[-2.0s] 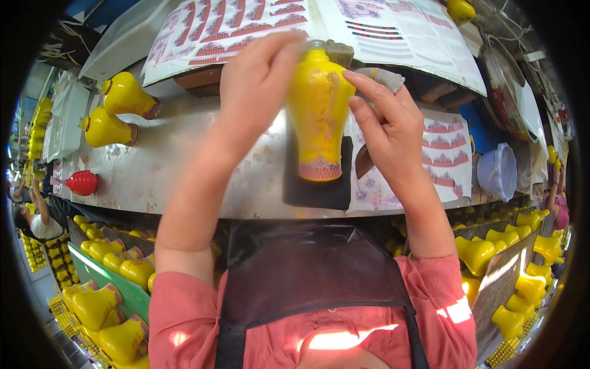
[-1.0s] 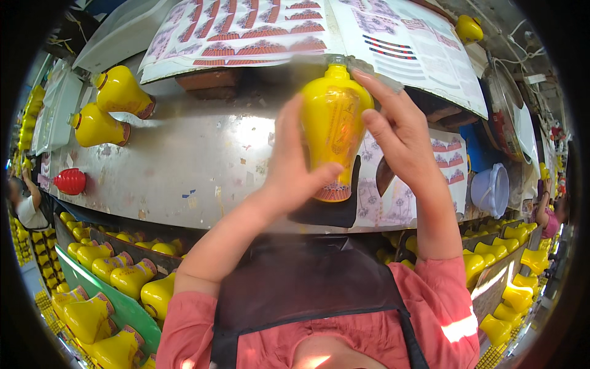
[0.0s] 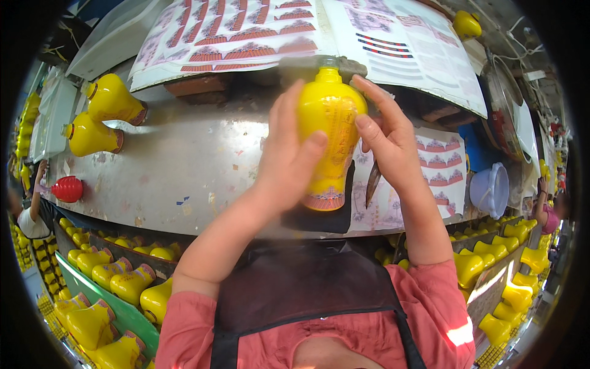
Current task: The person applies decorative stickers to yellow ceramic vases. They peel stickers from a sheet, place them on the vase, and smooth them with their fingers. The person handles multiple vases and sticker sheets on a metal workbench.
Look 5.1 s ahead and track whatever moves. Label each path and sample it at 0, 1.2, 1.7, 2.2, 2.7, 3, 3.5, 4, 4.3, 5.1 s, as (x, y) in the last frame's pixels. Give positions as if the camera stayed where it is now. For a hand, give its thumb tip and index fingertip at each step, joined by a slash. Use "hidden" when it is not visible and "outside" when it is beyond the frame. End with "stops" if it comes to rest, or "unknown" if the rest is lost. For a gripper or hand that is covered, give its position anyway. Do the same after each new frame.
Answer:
brown flat scraper: (373, 183) (374, 183) (381, 194) (361, 209) (358, 195) (354, 191) (360, 202) (353, 205) stops
left hand: (327, 136)/(293, 86) (338, 168)/(290, 98) (300, 160)/(278, 106) (307, 159)/(286, 111) (315, 145)/(300, 91) (328, 142)/(323, 87) (301, 145)/(283, 98) (310, 153)/(286, 105) (317, 154)/(287, 104) (316, 154)/(286, 103)
right hand: (354, 122)/(353, 85) (352, 133)/(340, 96) (361, 136)/(368, 92) (345, 155)/(363, 108) (346, 136)/(365, 90) (337, 134)/(355, 85) (340, 153)/(362, 102) stops

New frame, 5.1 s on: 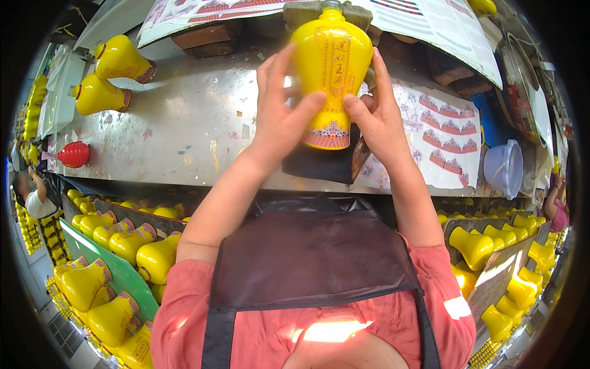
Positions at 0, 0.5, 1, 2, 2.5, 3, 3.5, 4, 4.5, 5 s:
brown flat scraper: (360, 155) (387, 131) (385, 112) (405, 76) (376, 16) (350, 65) (361, 104) (368, 103) (377, 102) (380, 94)
left hand: (322, 97)/(291, 47) (327, 94)/(305, 33) (341, 97)/(321, 35) (338, 100)/(323, 34) (338, 99)/(305, 29) (331, 86)/(294, 27) (340, 90)/(290, 32) (350, 95)/(290, 36) (355, 98)/(292, 35) (329, 40)/(315, 14)
right hand: (344, 97)/(372, 53) (380, 61)/(374, 39) (352, 62)/(340, 33) (427, 42)/(404, 43) (372, 22)/outside (365, 81)/(356, 74) (341, 43)/(357, 35) (338, 48)/(351, 29) (348, 47)/(349, 30) (360, 37)/(351, 28)

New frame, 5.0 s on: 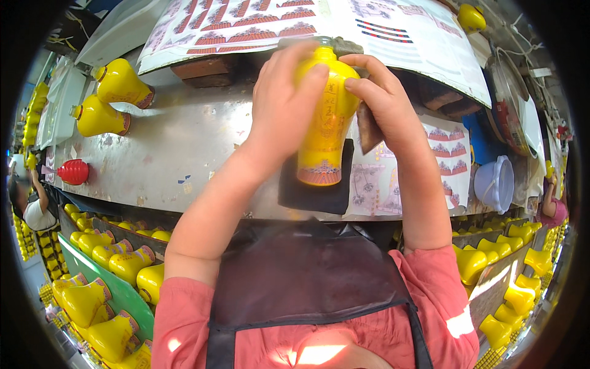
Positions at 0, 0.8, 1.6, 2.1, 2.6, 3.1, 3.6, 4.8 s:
brown flat scraper: (370, 129) (369, 121) (358, 163) (355, 170) (357, 171) (358, 170) (351, 146) (343, 110)
left hand: (321, 79)/(308, 50) (325, 61)/(325, 55) (311, 111)/(286, 68) (315, 127)/(283, 69) (318, 137)/(283, 69) (311, 133)/(283, 70) (335, 121)/(314, 64) (310, 105)/(284, 58)
right hand: (351, 75)/(342, 63) (345, 73)/(340, 66) (341, 112)/(358, 72) (334, 138)/(363, 76) (334, 141)/(361, 76) (336, 142)/(358, 77) (336, 102)/(329, 68) (361, 126)/(358, 121)

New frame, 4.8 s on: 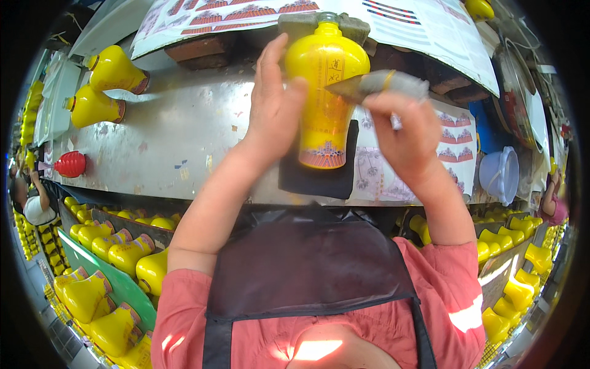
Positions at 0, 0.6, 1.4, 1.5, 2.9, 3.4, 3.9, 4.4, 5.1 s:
brown flat scraper: (348, 89) (369, 148) (380, 111) (378, 107) (371, 89) (350, 113) (378, 89) (354, 133) (356, 136)
left hand: (312, 83)/(284, 35) (313, 111)/(278, 64) (306, 113)/(282, 64) (305, 113)/(283, 64) (315, 56)/(306, 33) (300, 56)/(302, 32) (318, 55)/(308, 32) (317, 45)/(320, 37) (317, 46)/(318, 39)
right hand: (367, 107)/(365, 100) (369, 107)/(377, 79) (375, 99)/(369, 81) (380, 99)/(377, 83) (374, 106)/(375, 91) (345, 117)/(360, 94) (379, 55)/(372, 36) (339, 87)/(342, 43) (337, 88)/(346, 45)

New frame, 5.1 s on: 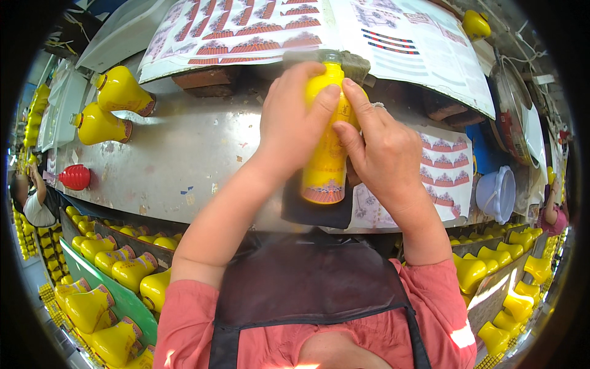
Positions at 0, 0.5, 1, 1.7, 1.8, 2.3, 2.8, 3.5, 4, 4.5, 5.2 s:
brown flat scraper: (354, 172) (355, 173) (359, 60) (364, 88) (367, 85) (374, 72) (313, 171) (367, 138) (365, 116) (343, 71) (314, 190)
left hand: (320, 84)/(320, 75) (318, 83)/(317, 74) (328, 104)/(312, 76) (320, 92)/(323, 76) (320, 94)/(322, 76) (321, 90)/(324, 73) (307, 70)/(326, 65) (315, 80)/(324, 68) (317, 90)/(315, 67) (342, 143)/(308, 76) (310, 115)/(288, 77)
right hand: (338, 126)/(347, 84) (345, 121)/(355, 80) (360, 60)/(358, 35) (369, 85)/(377, 66) (371, 82)/(381, 61) (377, 71)/(384, 52) (326, 188)/(313, 180) (376, 152)/(373, 146) (372, 117)/(384, 98) (349, 61)/(353, 50) (331, 205)/(317, 200)

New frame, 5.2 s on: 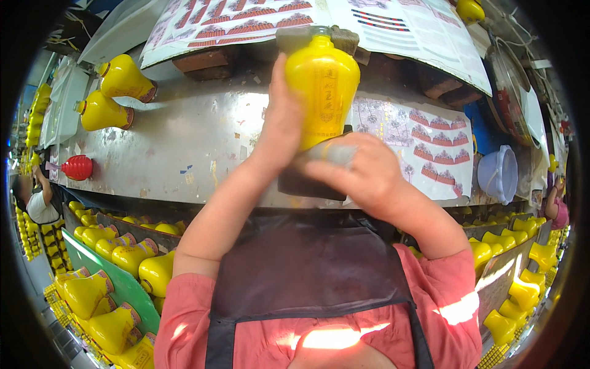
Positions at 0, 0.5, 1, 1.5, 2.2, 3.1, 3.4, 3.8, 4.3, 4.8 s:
brown flat scraper: (309, 157) (368, 102) (337, 43) (361, 68) (335, 115) (393, 182) (400, 197) (407, 216) (415, 237) (431, 125)
purple floral decal sticker: (397, 182) (397, 182) (397, 182) (397, 182) (397, 182) (397, 182) (397, 182) (400, 179) (403, 202) (377, 62)
left hand: (303, 85)/(282, 54) (330, 123)/(274, 73) (328, 127)/(277, 77) (318, 140)/(298, 77) (326, 159)/(311, 103) (323, 109)/(274, 59) (319, 106)/(284, 66) (301, 96)/(297, 73) (310, 95)/(296, 61) (320, 104)/(289, 61)
right hand: (328, 173)/(312, 165) (365, 106)/(377, 89) (341, 34)/(337, 20) (364, 78)/(371, 66) (352, 136)/(347, 121) (393, 141)/(391, 134) (376, 215)/(377, 201) (388, 212)/(397, 192) (405, 200)/(402, 204) (391, 58)/(381, 67)

